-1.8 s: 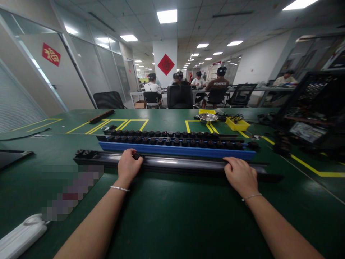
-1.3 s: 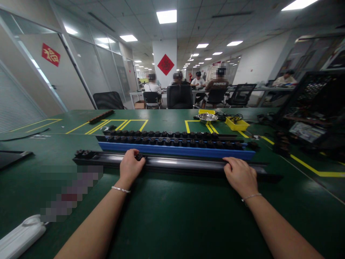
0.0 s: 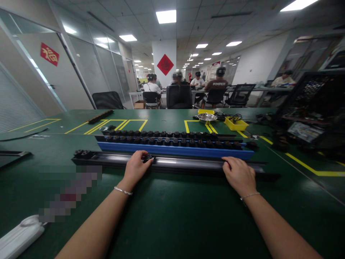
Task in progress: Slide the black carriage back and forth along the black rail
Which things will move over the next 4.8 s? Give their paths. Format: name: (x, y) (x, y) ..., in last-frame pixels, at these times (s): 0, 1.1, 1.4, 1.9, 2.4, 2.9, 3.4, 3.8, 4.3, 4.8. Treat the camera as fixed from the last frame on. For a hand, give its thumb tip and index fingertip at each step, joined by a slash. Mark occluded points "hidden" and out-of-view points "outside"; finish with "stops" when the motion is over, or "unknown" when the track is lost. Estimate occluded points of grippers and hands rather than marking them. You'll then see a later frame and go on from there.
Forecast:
small black carriage: (147, 158) (152, 159) (155, 159) (158, 159) (160, 160) (160, 160) (162, 160) (165, 160) (168, 161) (171, 161)
left hand: (151, 159)/(147, 155) (152, 161)/(151, 155) (152, 162)/(153, 155) (155, 162)/(156, 155) (156, 163)/(159, 155) (157, 163)/(159, 156) (158, 163)/(160, 156) (161, 167)/(162, 160) (163, 170)/(165, 160) (166, 172)/(167, 161)

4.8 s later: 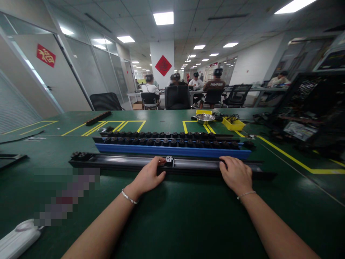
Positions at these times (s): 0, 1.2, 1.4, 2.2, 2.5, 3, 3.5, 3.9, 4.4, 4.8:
small black carriage: (169, 162) (177, 162) (179, 162) (181, 162) (181, 162) (184, 162) (186, 162) (190, 162) (194, 162) (197, 162)
left hand: (164, 172)/(166, 162) (167, 179)/(172, 165) (168, 180)/(174, 165) (170, 183)/(176, 165) (170, 184)/(176, 166) (170, 184)/(175, 168) stops
right hand: (223, 163)/(220, 159) (200, 172)/(195, 163) (195, 174)/(189, 164) (191, 176)/(185, 166) (192, 176)/(185, 167) (193, 175)/(188, 167) (195, 175)/(189, 167) (196, 174)/(192, 167) (197, 170)/(196, 167) (200, 168)/(198, 169)

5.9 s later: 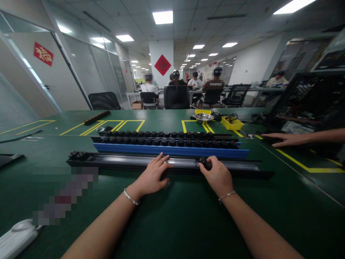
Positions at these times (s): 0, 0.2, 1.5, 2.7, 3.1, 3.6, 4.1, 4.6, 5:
small black carriage: (204, 162) (204, 162) (212, 162) (222, 162) (227, 162) (232, 162) (238, 162) (244, 162) (251, 162)
right hand: (201, 164)/(205, 163) (202, 163)/(203, 156) (210, 163)/(211, 157) (221, 163)/(222, 157) (224, 163)/(226, 158) (230, 163)/(232, 159) (234, 163)/(237, 159) (239, 163)/(243, 159) (245, 162)/(250, 160)

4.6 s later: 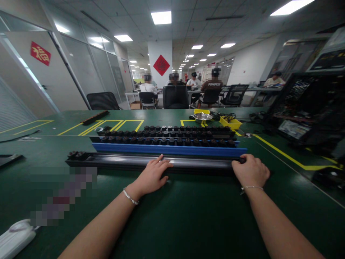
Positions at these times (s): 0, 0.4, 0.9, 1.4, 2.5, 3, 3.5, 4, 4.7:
small black carriage: (242, 160) (249, 161) (258, 162) (267, 163) (286, 169) (292, 174) (298, 180) stops
right hand: (237, 161)/(241, 158) (243, 161)/(248, 158) (251, 161)/(257, 158) (259, 162)/(266, 159) (274, 166)/(282, 164) (285, 170)/(294, 164) (224, 161)/(220, 159) (224, 161)/(219, 157) (221, 161)/(218, 157)

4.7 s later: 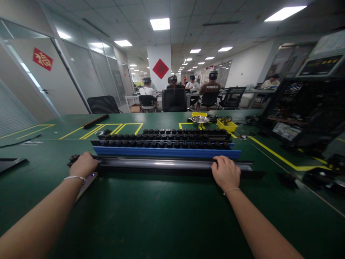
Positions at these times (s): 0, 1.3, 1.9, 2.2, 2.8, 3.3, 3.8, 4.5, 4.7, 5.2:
small black carriage: (86, 158) (103, 157) (113, 158) (116, 158) (120, 158) (125, 159) (128, 160) (134, 161) (136, 161) (138, 160)
left hand: (95, 160)/(91, 158) (109, 158)/(104, 159) (117, 159)/(111, 159) (120, 159)/(113, 159) (124, 159)/(117, 159) (128, 158)/(119, 156) (133, 158)/(125, 156) (138, 159)/(130, 156) (140, 159)/(133, 157) (142, 160)/(136, 159)

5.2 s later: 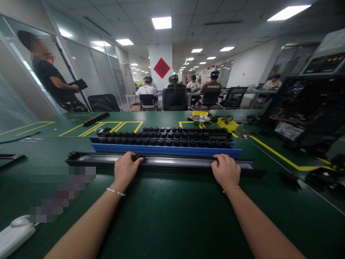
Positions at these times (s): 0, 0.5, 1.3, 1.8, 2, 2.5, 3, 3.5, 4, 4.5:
small black carriage: (137, 158) (139, 159) (144, 158) (146, 159) (147, 159) (150, 160) (154, 160) (156, 159) stops
left hand: (141, 158)/(135, 156) (143, 158)/(137, 157) (145, 159)/(140, 157) (146, 160)/(143, 157) (146, 160)/(144, 157) (148, 161)/(148, 157) (150, 164)/(151, 156) (152, 164)/(154, 157) (153, 167)/(156, 156) (153, 168)/(154, 161)

